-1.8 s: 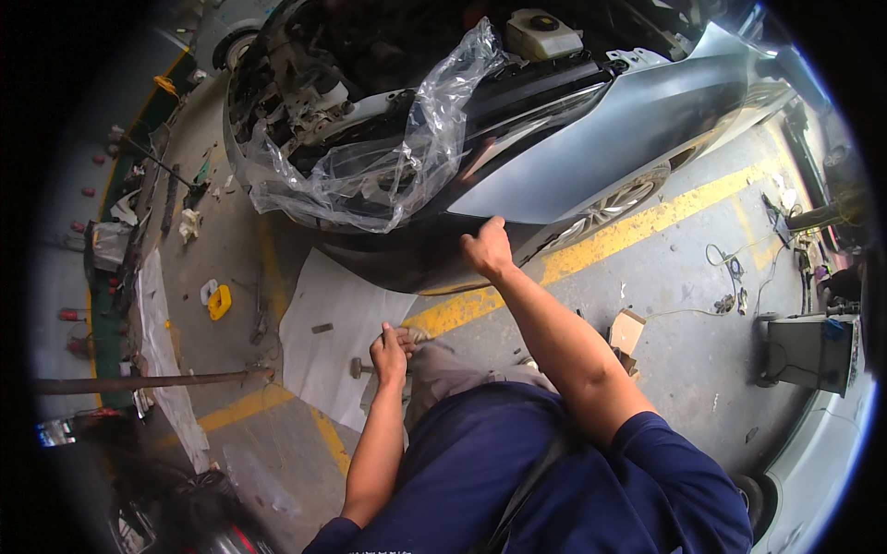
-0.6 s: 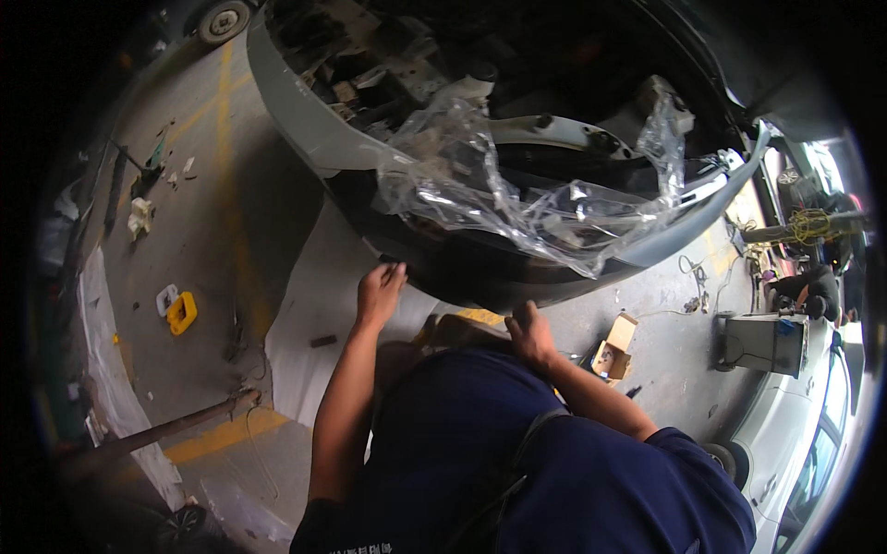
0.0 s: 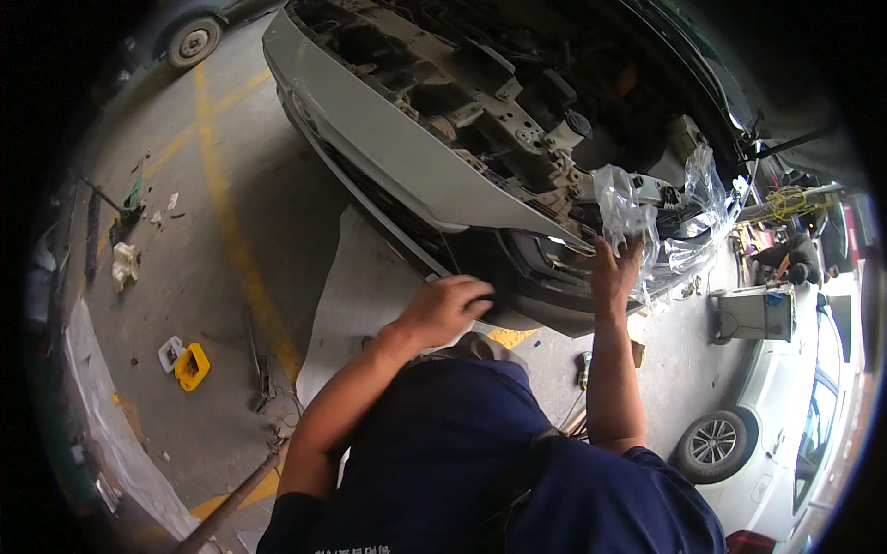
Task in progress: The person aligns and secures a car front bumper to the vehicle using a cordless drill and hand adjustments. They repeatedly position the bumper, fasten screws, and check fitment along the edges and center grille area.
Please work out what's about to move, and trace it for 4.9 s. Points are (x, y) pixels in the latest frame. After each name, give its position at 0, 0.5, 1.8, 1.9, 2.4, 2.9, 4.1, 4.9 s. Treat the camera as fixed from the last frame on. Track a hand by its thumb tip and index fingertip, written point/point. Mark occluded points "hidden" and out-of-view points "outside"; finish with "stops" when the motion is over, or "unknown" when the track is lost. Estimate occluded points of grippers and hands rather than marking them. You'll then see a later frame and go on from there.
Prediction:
car front bumper: (423, 208) (384, 164) (335, 103) (335, 103) (307, 97) (308, 69) (314, 109) (303, 49)
left hand: (487, 305)/(488, 291) (358, 160)/(356, 171) (199, 82)/(207, 86) (222, 52)/(230, 56) (298, 17)/(300, 30) (331, 20)/(334, 34) outside outside
right hand: (600, 238)/(620, 222) (517, 203)/(536, 184) (273, 5)/(285, 4) (274, 5)/(284, 4) (278, 81)/(277, 87) (283, 76)/(295, 82) (268, 107)/(285, 100) (262, 82)/(266, 95)

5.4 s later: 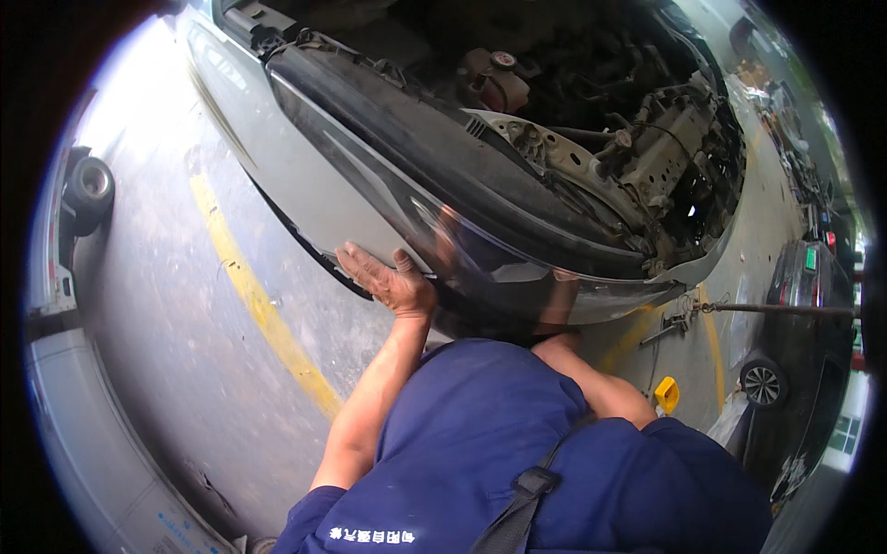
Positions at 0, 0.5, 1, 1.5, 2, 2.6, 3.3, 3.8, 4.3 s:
car front bumper: (492, 324) (500, 333) (485, 309) (493, 309) (507, 314) (557, 311) (491, 294) stops
left hand: (407, 249)/(347, 244) (387, 254)/(350, 248) (350, 228)/(317, 222) (357, 231)/(318, 221) (322, 222)/(288, 218) (337, 227)/(294, 215) (337, 219)/(313, 218) (359, 248)/(331, 237) (438, 265)/(408, 264)
right hand: (530, 360)/(535, 351) (536, 373)/(540, 366) (536, 358)/(538, 356) (533, 314)/(532, 318) (642, 323)/(636, 325) (674, 279)/(672, 284) (625, 308)/(620, 316) (438, 377)/(462, 373) (370, 316)/(369, 301)

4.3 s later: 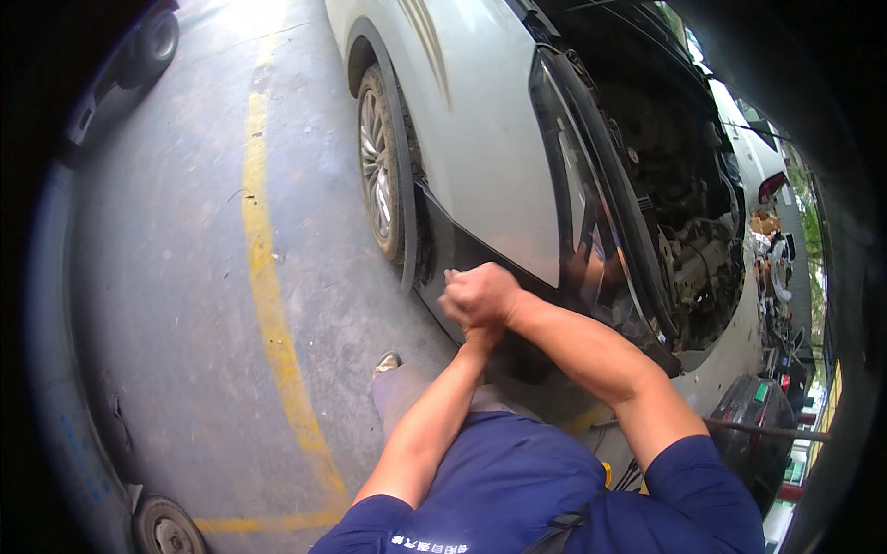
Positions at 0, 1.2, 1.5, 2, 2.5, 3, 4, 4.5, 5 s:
car front bumper: (506, 325) (566, 347) (606, 355) (644, 337) (672, 317) (691, 300) (713, 279) (715, 276) (707, 286)
clear plastic sheet: hidden hidden hidden hidden (745, 218) (745, 218) (723, 195) (748, 212) (746, 231)
left hand: (492, 286)/(459, 274) (564, 352)/(551, 319) (610, 378)/(607, 349) (650, 349)/(663, 333) (697, 330)/(692, 310) (696, 311)/(688, 299) (724, 269)/(726, 261) (738, 255)/(742, 242) (729, 254)/(724, 244)
right hand: (446, 304)/(449, 290) (562, 476)/(553, 484) (555, 494)/(549, 500) (580, 463)/(576, 464) (636, 433)/(629, 438) (685, 360)/(677, 365) (714, 267)/(709, 273) (738, 187)/(742, 176) (711, 176)/(702, 180)

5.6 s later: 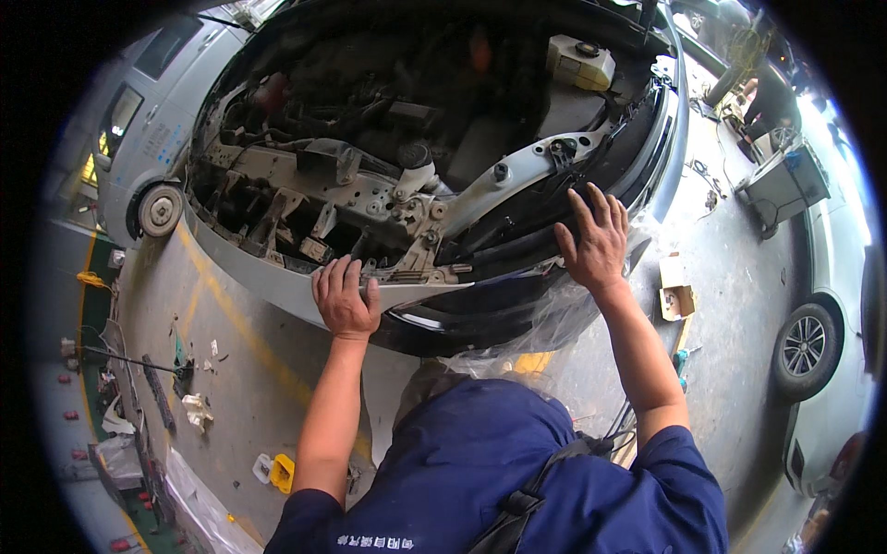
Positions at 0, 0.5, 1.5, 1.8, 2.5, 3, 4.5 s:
car front bumper: (346, 307) (323, 298) (315, 281) (311, 281) (308, 282) (309, 284) (234, 272)
left hand: (375, 279)/(356, 259) (373, 281)/(356, 259) (399, 302)/(375, 259) (407, 310)/(380, 257) (404, 309)/(378, 262) (403, 310)/(378, 263) (300, 300)/(275, 268)
right hand: (561, 226)/(575, 189) (476, 267)/(480, 234) (456, 235)/(459, 233) (466, 240)/(475, 238) (471, 227)/(473, 224) (480, 235)/(486, 230) (538, 205)/(538, 209)

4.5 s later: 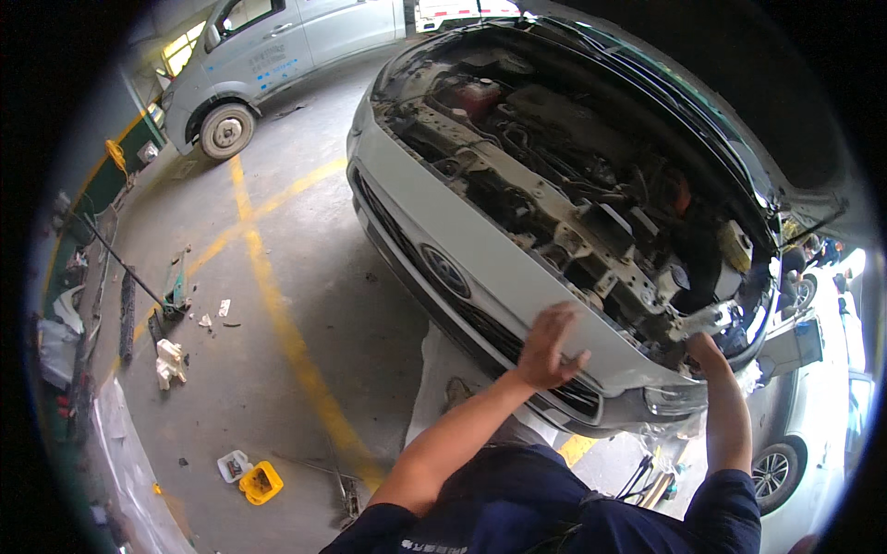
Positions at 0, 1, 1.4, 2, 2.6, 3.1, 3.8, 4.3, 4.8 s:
car front bumper: (471, 277) (372, 178) (360, 165) (363, 159) stops
left hand: (587, 353)/(578, 311) (383, 151)/(368, 135) (392, 133)/(373, 117) (391, 132)/(375, 113) stops
right hand: (683, 333)/(679, 335) (417, 122)/(431, 133) (401, 123)/(409, 126) (409, 121)/(407, 119) (402, 118)/(412, 117) (398, 123)/(409, 120) (403, 121)/(411, 121) (405, 123)/(409, 120) (402, 121)/(402, 117)

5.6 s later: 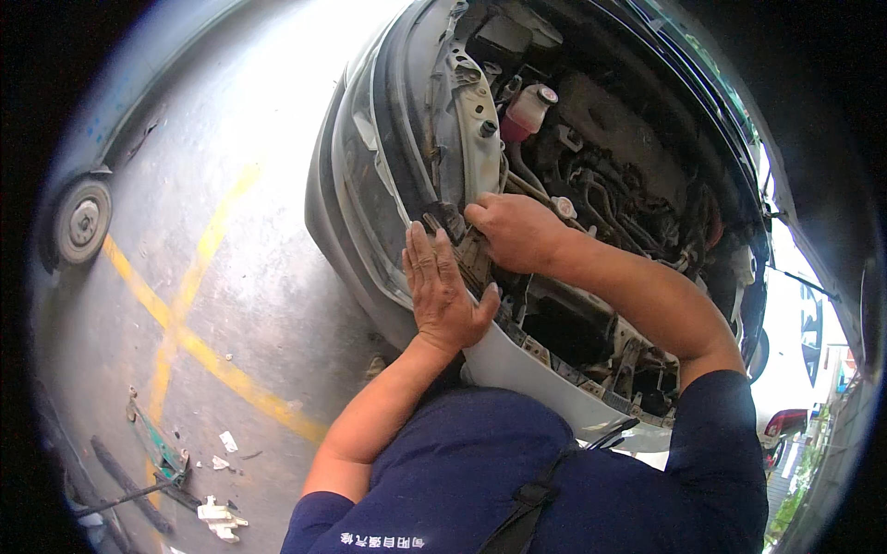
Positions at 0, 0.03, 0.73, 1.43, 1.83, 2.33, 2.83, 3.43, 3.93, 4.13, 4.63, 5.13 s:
small metal screw: (467, 229) (468, 228) (470, 228) (484, 234) (470, 238) (474, 233) (470, 236) (475, 234) stops
right hand: (483, 238)/(486, 221) (481, 237)/(483, 221) (481, 241)/(485, 223) (495, 246)/(496, 224) (485, 248)/(484, 231) (494, 246)/(495, 236) (500, 241)/(494, 232) (509, 248)/(515, 248) (501, 237)/(498, 226) (494, 246)/(505, 238) (496, 239)/(508, 239) (503, 236)/(505, 227)

